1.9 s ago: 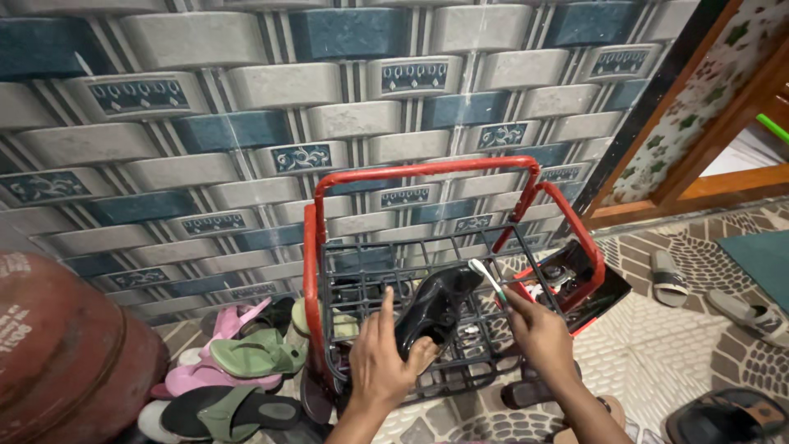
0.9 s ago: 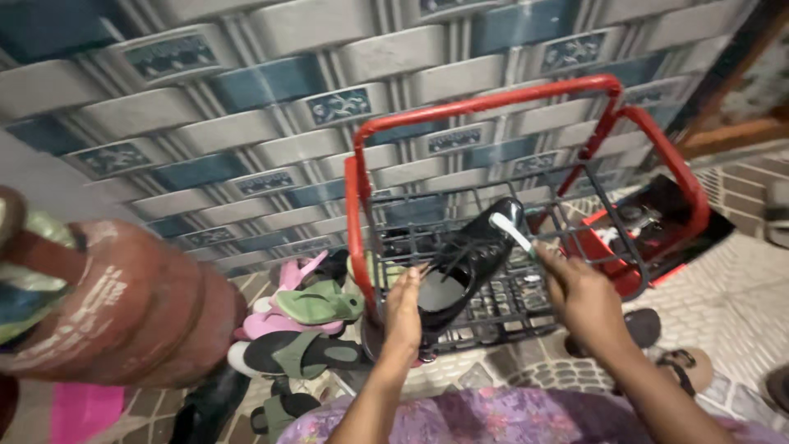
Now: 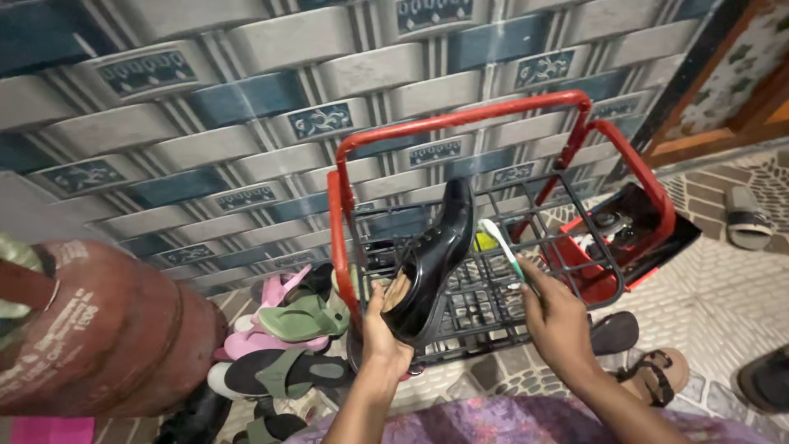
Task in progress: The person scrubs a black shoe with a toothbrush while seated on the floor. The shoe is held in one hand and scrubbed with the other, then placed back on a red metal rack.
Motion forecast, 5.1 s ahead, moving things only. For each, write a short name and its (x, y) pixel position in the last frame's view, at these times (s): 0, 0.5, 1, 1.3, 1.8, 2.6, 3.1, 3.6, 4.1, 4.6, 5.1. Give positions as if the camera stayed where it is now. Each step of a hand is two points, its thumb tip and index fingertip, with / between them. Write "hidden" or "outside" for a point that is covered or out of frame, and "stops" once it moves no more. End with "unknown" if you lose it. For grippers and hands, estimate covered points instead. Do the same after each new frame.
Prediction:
glossy black lace-up shoe: (434, 261) (437, 268) (446, 277) (445, 277) (453, 280) (452, 274) (452, 279) (440, 262) (424, 275) (425, 271) (429, 273)
white and green toothbrush: (505, 250) (506, 225) (481, 249) (480, 256) (497, 246) (443, 322) (464, 281) (453, 291) (463, 277) (444, 288) (466, 266)
left hand: (374, 283)/(407, 272) (378, 287)/(408, 277) (393, 295)/(407, 283) (397, 295)/(406, 282) (433, 313)/(420, 282) (452, 312)/(397, 262) (458, 326)/(404, 264) (416, 287)/(390, 267) (380, 285)/(423, 294) (389, 289)/(428, 293) (386, 289)/(424, 292)
right hand: (524, 289)/(523, 258) (537, 262)/(526, 230) (519, 283)/(503, 253) (520, 290)/(503, 261) (534, 276)/(517, 247) (491, 345)/(459, 317) (509, 311)/(484, 275) (497, 319)/(471, 288) (487, 306)/(478, 282) (489, 314)/(464, 283) (501, 295)/(483, 267)

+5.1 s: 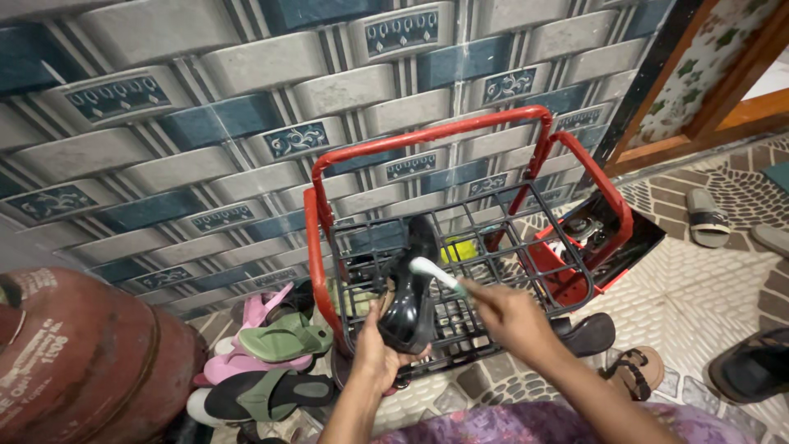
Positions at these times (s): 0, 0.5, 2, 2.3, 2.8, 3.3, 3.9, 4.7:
glossy black lace-up shoe: (411, 286) (397, 286) (420, 283) (405, 289) (399, 267) (395, 269) (397, 267) (383, 280)
white and green toothbrush: (444, 277) (426, 313) (453, 277) (458, 284) (481, 265) (465, 279) (464, 280) (474, 300)
left hand: (368, 303)/(406, 305) (370, 306)/(404, 306) (448, 321)/(429, 307) (451, 306)/(438, 302) (445, 286)/(436, 281) (449, 288)/(440, 288) (435, 278)/(427, 266) (423, 282)/(420, 265)
right hand: (478, 304)/(460, 278) (472, 334)/(446, 311) (488, 307)/(474, 277) (495, 322)/(485, 288) (506, 307)/(500, 273) (493, 319)/(486, 290) (497, 324)/(488, 288) (524, 320)/(498, 292)

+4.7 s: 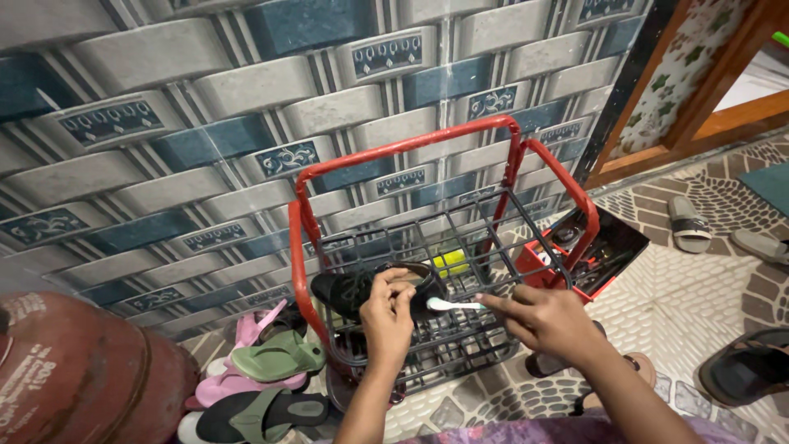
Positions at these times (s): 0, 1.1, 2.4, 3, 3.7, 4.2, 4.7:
glossy black lace-up shoe: (370, 289) (413, 291) (439, 272) (441, 273) (432, 274) (441, 279) (442, 280)
white and green toothbrush: (459, 305) (358, 289) (477, 329) (435, 291) (439, 302) (392, 289) (388, 290)
left hand: (408, 289)/(405, 273) (355, 319)/(349, 299) (446, 368)/(452, 324) (419, 337)/(423, 303) (418, 341)/(425, 309) (385, 319)/(384, 294) (375, 316)/(378, 300)
right hand: (507, 322)/(480, 295) (453, 323)/(464, 310) (484, 285)/(488, 286) (488, 289)/(487, 289) (500, 290)/(490, 282) (500, 309)/(494, 284) (494, 317)/(493, 285)

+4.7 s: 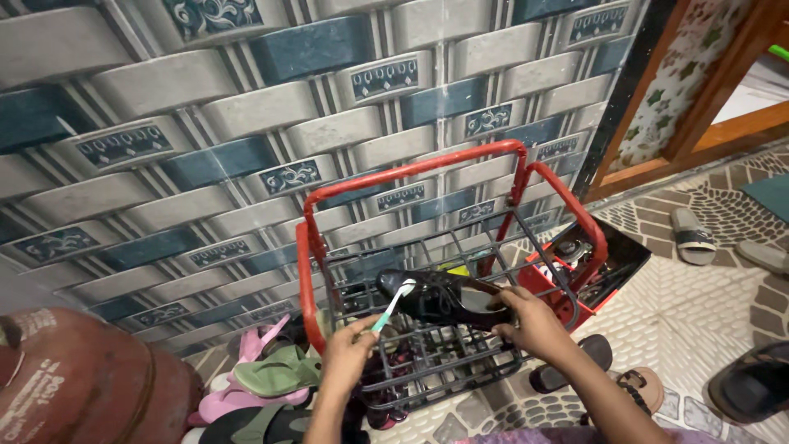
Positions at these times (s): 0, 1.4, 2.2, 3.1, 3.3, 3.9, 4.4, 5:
glossy black lace-up shoe: (444, 297) (431, 299) (433, 306) (435, 308) (437, 308) (431, 301) (442, 282) (427, 289)
white and green toothbrush: (391, 307) (441, 311) (365, 301) (392, 299) (375, 300) (452, 327) (456, 311) (430, 318)
left hand: (378, 334)/(380, 318) (423, 338)/(427, 312) (364, 326)/(359, 308) (383, 330)/(381, 310) (371, 329)/(366, 310) (429, 355)/(427, 331) (434, 352)/(430, 324) (420, 362)/(420, 329)
right hand: (496, 334)/(495, 302) (488, 332)/(478, 295) (490, 328)/(478, 308) (488, 328)/(477, 307) (490, 327)/(478, 308) (487, 324)/(478, 310) (481, 326)/(494, 288) (450, 350)/(459, 306)

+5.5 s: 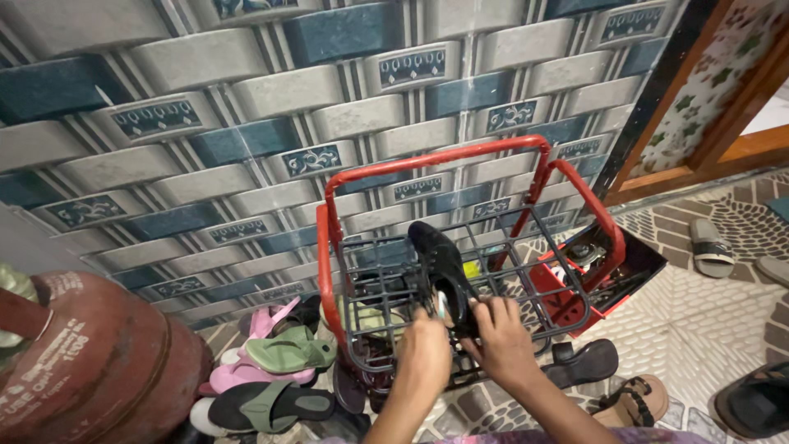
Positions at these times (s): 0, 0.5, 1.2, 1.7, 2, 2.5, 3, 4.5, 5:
glossy black lace-up shoe: (444, 276) (451, 269) (431, 283) (429, 287) (432, 278) (457, 281) (426, 291) (458, 260) (549, 425)
white and green toothbrush: (441, 306) (452, 294) (447, 326) (450, 342) (430, 336) (389, 297) (298, 280) (309, 280) (430, 328)
left hand: (439, 329)/(440, 328) (450, 319)/(449, 305) (434, 338)/(437, 331) (432, 344)/(436, 337) (409, 342)/(413, 332) (362, 325)/(363, 312) (299, 316)/(301, 308) (299, 318)/(293, 305) (404, 347)/(406, 332)
right hand: (465, 341)/(475, 303) (480, 332)/(496, 298) (486, 336)/(485, 300) (483, 330)/(468, 297) (471, 338)/(465, 278) (447, 317)/(461, 282) (433, 340)/(449, 280) (490, 320)/(491, 271) (605, 426)/(579, 399)

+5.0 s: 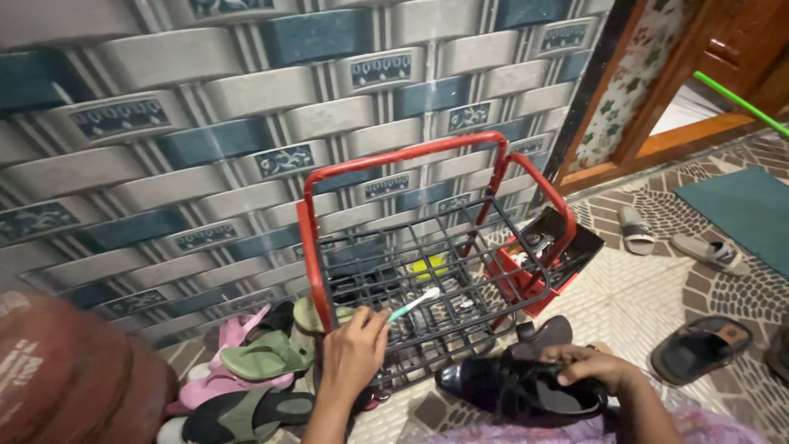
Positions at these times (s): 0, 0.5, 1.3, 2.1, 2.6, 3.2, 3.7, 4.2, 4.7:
glossy black lace-up shoe: (518, 386) (497, 385) (468, 306) (459, 294) stops
white and green toothbrush: (409, 306) (425, 315) (416, 318) (405, 290) (128, 379) (148, 341) (164, 313) (171, 302) (118, 347)
matte black shoe: (279, 318) (279, 318) (279, 318) (279, 318) (279, 318) (279, 318) (274, 317) (260, 333) (257, 395)
light green flip-flop: (265, 358) (265, 358) (265, 358) (265, 358) (265, 358) (234, 348) (221, 344) hidden hidden
left hand: (387, 326)/(388, 312) (408, 326)/(408, 315) (397, 336)/(397, 318) (377, 315)/(375, 296) (167, 392)/(152, 384) (185, 366)/(172, 357) (188, 343)/(183, 334) (195, 332)/(184, 320) (148, 380)/(140, 373)
right hand: (563, 380)/(539, 363) (509, 372)/(513, 370) (487, 313)/(476, 316) (474, 368)/(469, 369) (344, 433)/(341, 428) (272, 361)/(258, 329) (260, 347)/(269, 330) (258, 311)/(262, 316) (314, 435)/(333, 400)

